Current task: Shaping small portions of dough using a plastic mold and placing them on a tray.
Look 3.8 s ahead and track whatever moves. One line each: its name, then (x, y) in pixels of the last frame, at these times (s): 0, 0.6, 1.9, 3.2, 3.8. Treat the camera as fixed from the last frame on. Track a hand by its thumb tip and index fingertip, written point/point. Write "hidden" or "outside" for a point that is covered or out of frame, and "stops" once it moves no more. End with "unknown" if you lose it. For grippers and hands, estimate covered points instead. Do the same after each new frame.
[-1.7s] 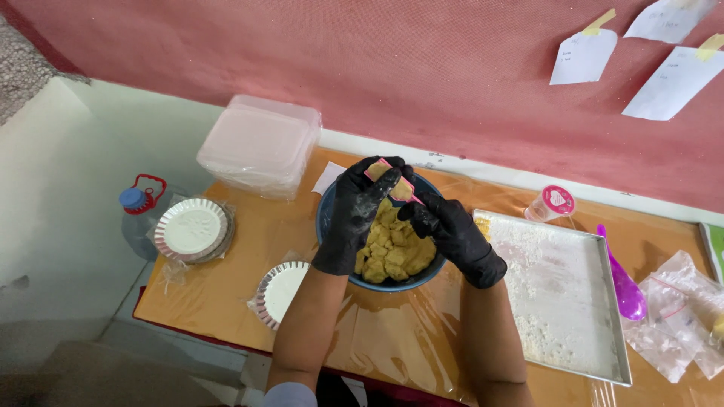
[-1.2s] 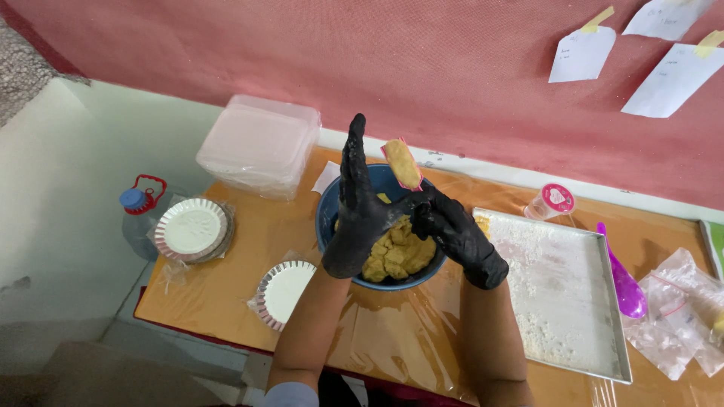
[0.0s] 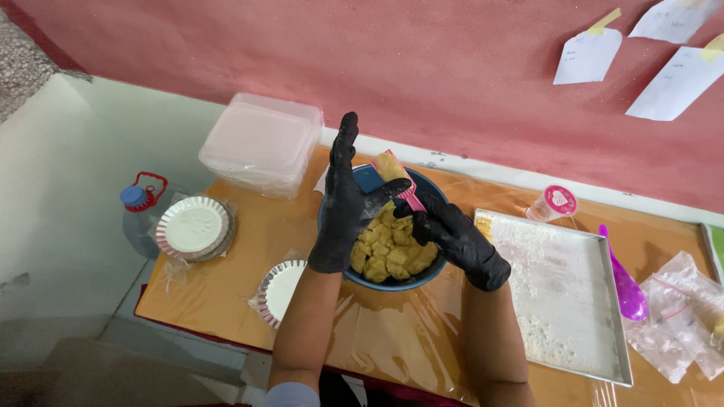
pink plastic mold: (397, 179) (395, 179) (393, 184) (398, 186) (408, 206)
small yellow dough piece: (390, 168) (389, 170) (377, 165) (414, 182) (425, 204)
left hand: (410, 185)/(351, 120) (412, 190)/(356, 121) (392, 170)/(345, 122) (383, 190)/(378, 185) (390, 209)/(390, 199)
right hand: (418, 233)/(416, 195) (416, 235)/(415, 198) (419, 247)/(409, 203) (419, 194)/(437, 172) (403, 211)/(411, 177)

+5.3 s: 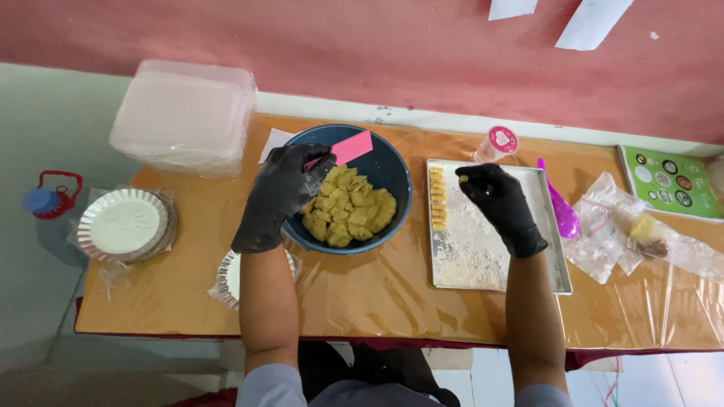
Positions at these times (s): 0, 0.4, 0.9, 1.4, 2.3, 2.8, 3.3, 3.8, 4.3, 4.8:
pink plastic mold: (348, 149) (350, 151) (347, 151) (344, 143) (328, 136) (328, 135) (345, 127) (363, 130) (371, 134) (333, 130)
small yellow dough piece: (464, 179) (456, 195) (448, 215) (440, 233) stops
small yellow dough piece: hidden hidden hidden hidden hidden hidden (372, 156) (377, 149) (378, 153) (405, 146)
left hand: (335, 155)/(328, 147) (337, 156)/(330, 150) (335, 156)/(326, 150) (329, 156)/(320, 146) (317, 147)/(309, 145) (318, 148)/(310, 142) (339, 152)/(327, 118) (373, 158)/(362, 149) (376, 161)/(368, 147) (343, 158)/(336, 135)
right hand: (460, 185)/(463, 170) (440, 238)/(439, 232) (437, 239)/(435, 235) (468, 223)/(460, 205) (366, 193)/(355, 181) (359, 187)/(353, 174) (372, 165)/(373, 144) (377, 156)/(384, 133) (377, 157)/(381, 143) (407, 144)/(414, 130)

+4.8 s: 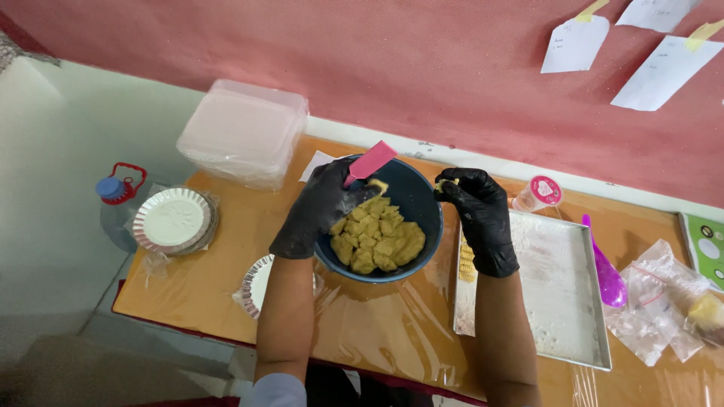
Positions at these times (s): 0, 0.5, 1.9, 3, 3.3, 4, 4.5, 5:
pink plastic mold: (371, 162) (387, 179) (420, 184) (425, 186) (429, 191) (424, 182) stops
small yellow dough piece: (439, 185) (433, 193) (418, 195) (416, 196) (417, 193) stops
left hand: (376, 189)/(373, 166) (376, 205)/(372, 175) (403, 204)/(400, 189) (409, 205)/(402, 187) (418, 210)/(413, 190) (406, 200)/(400, 183) (414, 203)/(407, 183) (413, 204)/(407, 185)
right hand: (441, 183)/(450, 171) (430, 197)/(443, 175) (432, 190)/(440, 174) (427, 192)/(444, 156) (416, 192)/(425, 185) (423, 194)/(435, 173) (423, 192)/(434, 179) (421, 192)/(429, 181)

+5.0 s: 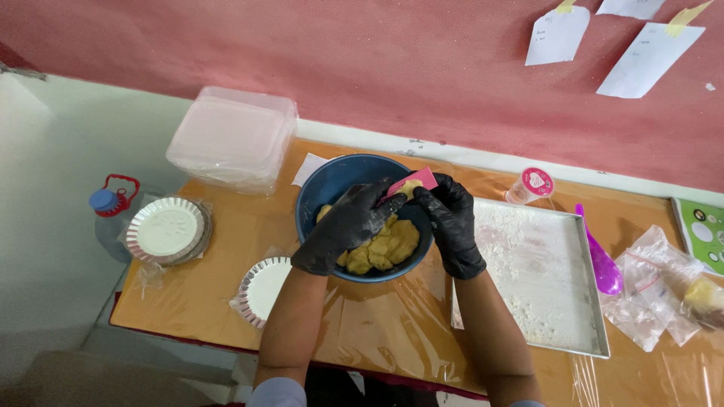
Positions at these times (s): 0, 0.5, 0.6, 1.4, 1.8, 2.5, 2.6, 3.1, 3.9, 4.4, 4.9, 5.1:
pink plastic mold: (414, 183) (415, 185) (417, 186) (415, 193) (417, 194) (416, 191) (417, 191) (418, 193) (427, 191) (434, 193) stops
small yellow dough piece: (411, 188) (409, 191) (408, 194) (417, 195) (418, 196) (417, 193) (417, 194) (419, 195) (425, 195) (440, 192) stops
left hand: (402, 202)/(396, 183) (404, 204)/(395, 183) (411, 204)/(405, 186) (402, 214)/(401, 197) (409, 222)/(406, 192) (403, 214)/(404, 193) (406, 216)/(402, 191) (407, 219)/(411, 188) (406, 209)/(408, 195) (392, 209)/(400, 191) (404, 213)/(407, 188) (403, 214)/(408, 191)
right hand: (410, 189)/(418, 179) (411, 183)/(418, 181) (403, 182)/(414, 181) (408, 189)/(416, 189) (410, 190)/(418, 191) (402, 192)/(411, 187) (399, 195)/(411, 188) (412, 189)/(418, 188) (432, 182)/(420, 202) (429, 178)/(418, 196) (427, 183)/(427, 188) (423, 184)/(426, 186)

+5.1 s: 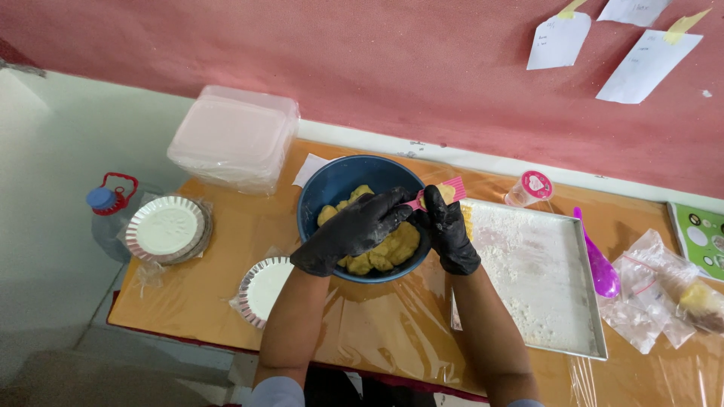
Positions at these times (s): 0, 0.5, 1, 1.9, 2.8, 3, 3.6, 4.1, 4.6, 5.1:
pink plastic mold: (439, 193) (439, 194) (443, 196) (436, 177) (436, 177) (434, 174) (441, 171) (454, 182) (455, 185) (447, 179)
small yellow dough piece: (445, 193) (444, 194) (446, 196) (435, 178) (434, 179) (433, 175) (440, 172) (456, 182) (457, 185) (448, 179)
left hand: (406, 215)/(410, 192) (404, 213)/(409, 194) (407, 216)/(411, 190) (412, 206)/(412, 180) (405, 200)/(405, 181) (405, 203)/(405, 184) (413, 189)/(412, 176) (419, 204)/(411, 177) (422, 209)/(411, 174) (414, 205)/(411, 183)
right hand: (424, 186)/(427, 188) (424, 197)/(424, 196) (428, 203)/(426, 194) (410, 188)/(425, 176) (408, 193)/(421, 173) (426, 184)/(427, 163) (425, 184)/(434, 170) (426, 181)/(419, 176) (428, 179)/(424, 188) (428, 176)/(427, 183)

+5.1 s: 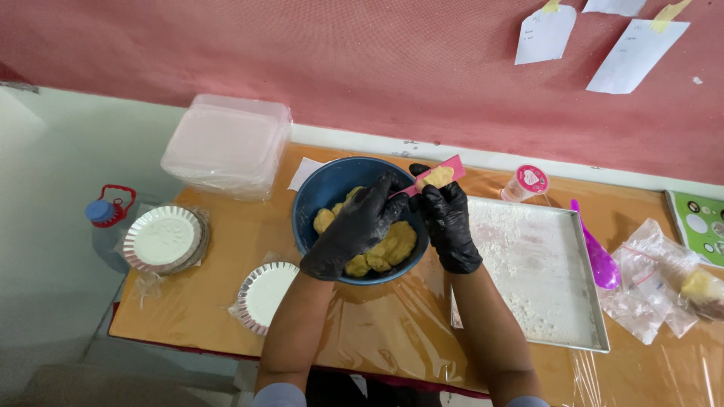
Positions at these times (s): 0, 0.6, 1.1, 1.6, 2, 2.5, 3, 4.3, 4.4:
right hand: (418, 176)/(417, 182) (422, 175)/(418, 189) (427, 171)/(422, 179) (432, 176)/(430, 188) (440, 174)/(432, 173) (440, 172)/(433, 186) (443, 172)/(438, 174) (448, 173)/(437, 181) (448, 173)/(437, 182)

